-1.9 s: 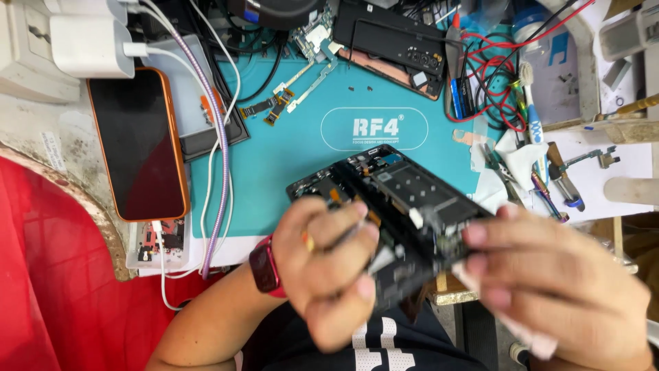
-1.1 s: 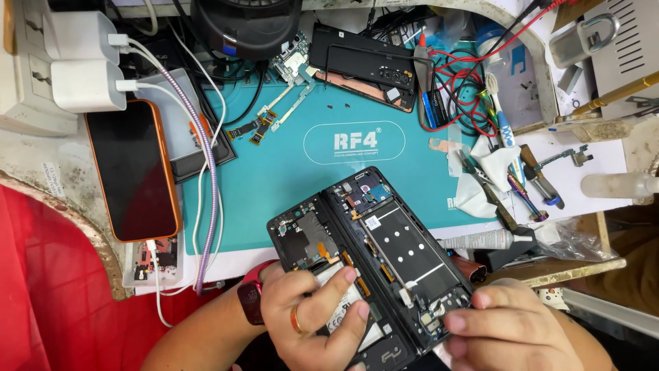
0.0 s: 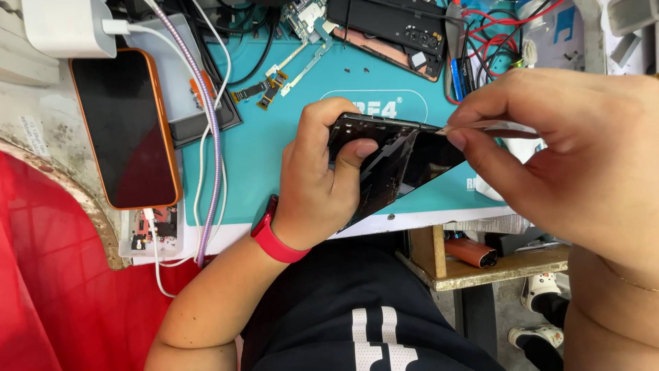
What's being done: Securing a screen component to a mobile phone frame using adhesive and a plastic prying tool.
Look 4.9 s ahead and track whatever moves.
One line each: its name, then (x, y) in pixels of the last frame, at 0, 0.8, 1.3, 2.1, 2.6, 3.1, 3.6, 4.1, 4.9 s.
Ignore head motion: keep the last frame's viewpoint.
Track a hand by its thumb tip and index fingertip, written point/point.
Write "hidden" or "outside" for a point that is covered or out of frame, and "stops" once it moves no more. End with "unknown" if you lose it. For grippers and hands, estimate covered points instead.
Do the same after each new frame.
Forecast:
black disassembled foldable phone: (396, 165) (393, 168) (391, 167) (390, 169) (392, 171) (393, 173) (393, 173) (394, 173) (395, 188)
thin pink plastic prying card: (494, 132) (485, 128) (486, 129) (477, 131) (479, 136) (481, 136) (482, 138) (481, 139) hidden
left hand: (365, 135)/(352, 117) (365, 141)/(352, 121) (364, 142)/(352, 122) (366, 143)/(354, 124) (366, 146)/(356, 128) (368, 146)/(355, 129) (367, 147)/(355, 128) (368, 147)/(354, 128) (368, 158)/(358, 142)
right hand: (459, 122)/(459, 129) (444, 117)/(454, 128) (441, 120)/(458, 128) (435, 120)/(443, 132) (445, 136)/(449, 141) (457, 148)/(457, 148) (465, 161)/(463, 159) (471, 178)/(466, 169) (484, 217)/(473, 203)

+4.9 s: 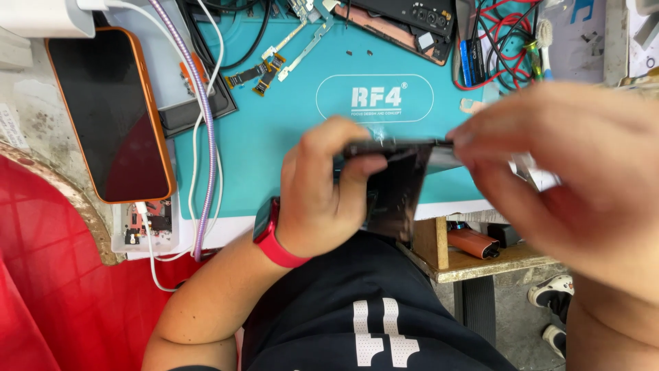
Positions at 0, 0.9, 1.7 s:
black disassembled foldable phone: (399, 183) (383, 259) (407, 154)
thin pink plastic prying card: hidden (449, 341) (504, 119)
left hand: (369, 150)/(360, 133) (373, 312)/(386, 312) (376, 120)/(364, 103)
right hand: (495, 216)/(484, 200) (482, 360)/(473, 335) (504, 106)/(484, 125)

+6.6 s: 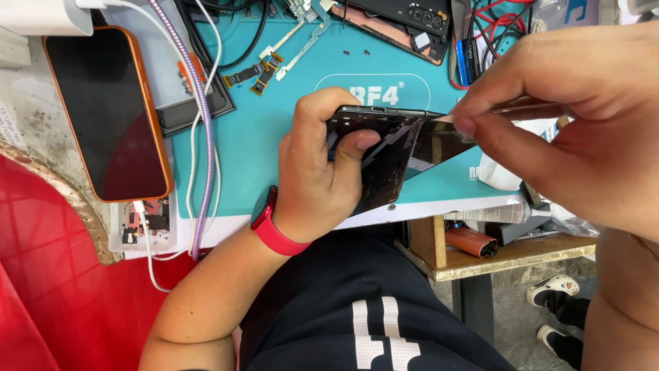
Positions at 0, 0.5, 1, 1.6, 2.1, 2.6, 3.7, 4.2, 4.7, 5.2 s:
black disassembled foldable phone: (393, 155) (394, 157) (397, 187) (385, 261) (376, 257) (380, 260) (404, 158) (391, 146) stops
thin pink plastic prying card: hidden hidden hidden (457, 348) (454, 340) (463, 343) (517, 129) (490, 113) (487, 114) (496, 108)
left hand: (365, 128)/(351, 109) (365, 128)/(351, 111) (362, 150)/(370, 156) outside/(376, 305) (375, 316)/(386, 316) (377, 320)/(389, 316) (377, 127)/(368, 98) (361, 116)/(355, 92) stops

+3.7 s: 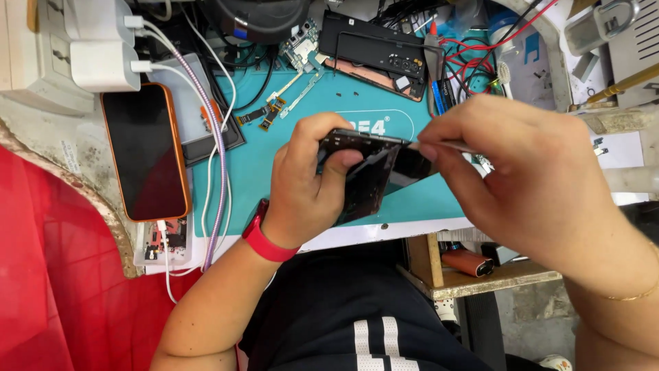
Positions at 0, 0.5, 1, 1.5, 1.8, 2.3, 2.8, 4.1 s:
black disassembled foldable phone: (373, 173) (363, 165) (366, 164) (364, 165) (363, 162) (362, 163) (358, 162) (361, 173)
thin pink plastic prying card: (453, 147) (434, 136) (432, 137) (437, 133) (431, 131) (432, 132) (428, 132) (383, 87)
left hand: (350, 150)/(346, 129) (339, 142)/(336, 125) (340, 142)/(335, 125) (338, 140)/(335, 125) (336, 141)/(330, 124) (334, 143)/(330, 125) (333, 142)/(328, 125) (322, 142)/(317, 124)
right hand: (428, 140)/(430, 152) (419, 127)/(415, 146) (417, 129)/(410, 143) (404, 128)/(412, 141) (416, 125)/(418, 131) (416, 125)/(414, 131) (414, 126)/(411, 132) outside

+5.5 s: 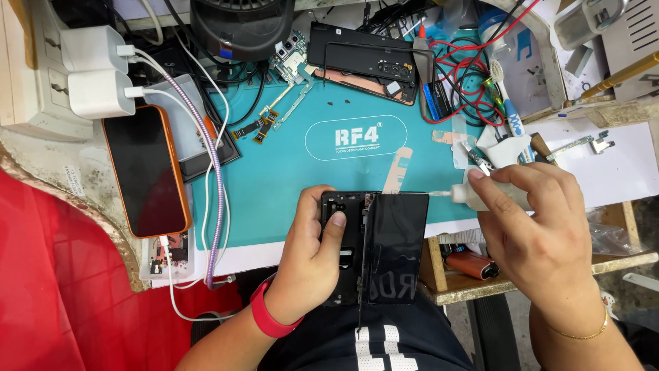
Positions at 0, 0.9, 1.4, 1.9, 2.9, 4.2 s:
black disassembled foldable phone: (371, 247) (367, 247) (358, 241) (370, 252) (369, 275) (328, 202)
thin pink plastic prying card: (396, 171) (392, 169) (371, 153) (413, 193) (434, 226) (446, 201)
translucent needle-tip squeeze bottle: (494, 194) (518, 197) (637, 190) (644, 189) stops
left hand: (339, 214)/(340, 197) (333, 213)/(334, 196) (319, 201)/(320, 182) (328, 227)/(331, 203) (346, 250)/(353, 227) (277, 195)/(269, 180)
right hand: (497, 190)/(475, 172) (526, 194)/(507, 173) (657, 177)/(648, 185) (634, 236)/(630, 201) (420, 241)/(423, 207) (448, 201)/(447, 193)

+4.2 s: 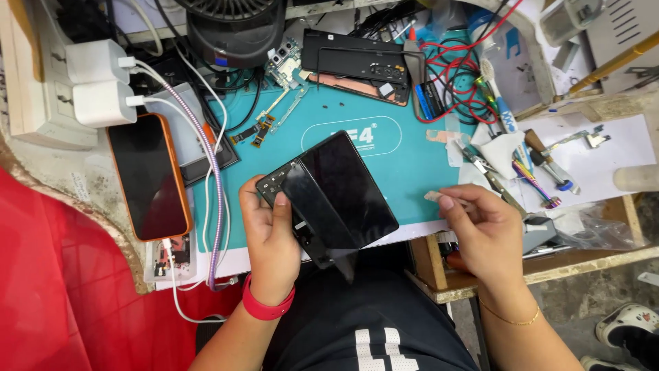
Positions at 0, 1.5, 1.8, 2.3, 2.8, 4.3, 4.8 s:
black disassembled foldable phone: (324, 201) (321, 189) (320, 187) (321, 186) (318, 186) (326, 200) (326, 199)
thin pink plastic prying card: (441, 198) (395, 212) (394, 211) (392, 211) (390, 211) (406, 228) (406, 227)
translucent needle-tip squeeze bottle: (637, 178) hidden hidden hidden hidden (570, 203) (474, 207)
left hand: (274, 196)/(266, 181) (269, 186)/(260, 166) (271, 185)/(262, 167) (278, 184)/(269, 168) (275, 183)/(268, 167) (283, 180)/(275, 162) (284, 180)/(277, 160)
right hand: (443, 198)/(442, 190) (403, 215)/(404, 213) (400, 213)/(402, 212) (397, 215)/(396, 215) (394, 216)/(394, 213) (529, 206)/(549, 192) (475, 208)/(457, 197)

